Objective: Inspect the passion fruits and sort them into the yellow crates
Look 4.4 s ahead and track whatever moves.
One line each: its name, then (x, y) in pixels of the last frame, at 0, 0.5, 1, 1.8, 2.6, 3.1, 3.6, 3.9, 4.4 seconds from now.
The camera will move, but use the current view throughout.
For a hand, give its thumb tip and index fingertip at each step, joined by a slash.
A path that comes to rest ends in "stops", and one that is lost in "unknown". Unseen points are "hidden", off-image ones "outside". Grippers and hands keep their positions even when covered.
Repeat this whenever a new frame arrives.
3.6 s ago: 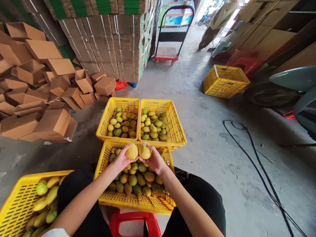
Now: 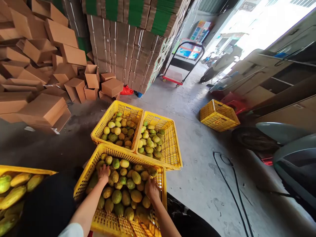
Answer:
oval yellow-green passion fruit: hidden (108, 185) (124, 157) (120, 172) (124, 177) (124, 176) (121, 170) (121, 173) (125, 174)
pear-shaped yellow-green passion fruit: hidden (147, 192) (146, 165) (150, 189) (148, 189) (148, 188) (149, 181) (147, 187) (149, 184)
left hand: (108, 176)/(109, 168) (118, 185)/(115, 174) (129, 162)/(129, 149) (119, 165)/(124, 164) (118, 169)/(128, 168) (119, 166)/(130, 168) (115, 163)/(123, 160) (117, 164)/(124, 163) (121, 166)/(128, 164)
right hand: (151, 189)/(149, 177) (146, 199)/(145, 183) (145, 162)/(146, 155) (155, 178)/(145, 178) (156, 178)/(148, 176) (154, 176)/(147, 176) (157, 175)/(152, 171) (154, 177)/(148, 176) (155, 173)/(148, 173)

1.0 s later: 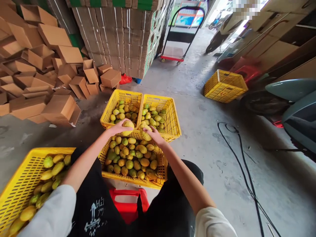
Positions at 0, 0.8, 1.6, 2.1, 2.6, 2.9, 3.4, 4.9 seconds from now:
oval yellow-green passion fruit: (127, 128) (125, 137) (129, 141) stops
pear-shaped yellow-green passion fruit: (145, 132) (149, 145) (147, 145) (148, 145) (148, 141) (147, 144) (149, 144) (151, 140)
left hand: (131, 129)/(130, 122) (123, 132)/(128, 131) (124, 135)/(131, 135) (124, 134)/(133, 135) (121, 133)/(127, 131) (123, 134)/(128, 133) (126, 134)/(131, 133) (123, 134)/(129, 133)
right hand: (144, 129)/(145, 126) (151, 137)/(144, 138) (152, 137)/(147, 137) (151, 136)/(146, 138) (153, 135)/(149, 134) (151, 137)/(147, 138) (152, 135)/(147, 137) (156, 134)/(151, 134)

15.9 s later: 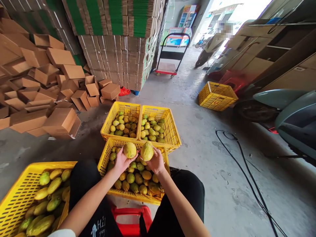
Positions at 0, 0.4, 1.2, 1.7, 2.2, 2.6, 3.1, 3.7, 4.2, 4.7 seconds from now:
oval yellow-green passion fruit: (130, 150) (129, 152) (131, 152) (129, 150) (130, 150) (132, 151) (131, 152) (129, 151) (129, 150) (123, 157)
left hand: (124, 146)/(130, 144) (125, 145)/(132, 147) (125, 147)/(130, 146) (124, 145)/(132, 146) (127, 145)/(130, 143) (127, 147)/(131, 145) (127, 147)/(131, 146) (126, 146)/(130, 145) (124, 145)/(129, 144) (120, 149)/(123, 151)
right hand: (152, 147)/(149, 144) (152, 146)/(148, 146) (151, 147)/(147, 146) (151, 147)/(147, 144) (150, 149)/(146, 145) (149, 149)/(144, 148) (147, 148)/(144, 147) (147, 149)/(143, 147) (150, 147)/(145, 146) unknown

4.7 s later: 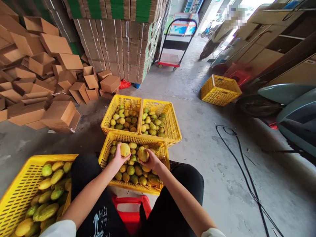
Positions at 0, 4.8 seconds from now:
left hand: (121, 143)/(124, 145) (138, 157)/(141, 142)

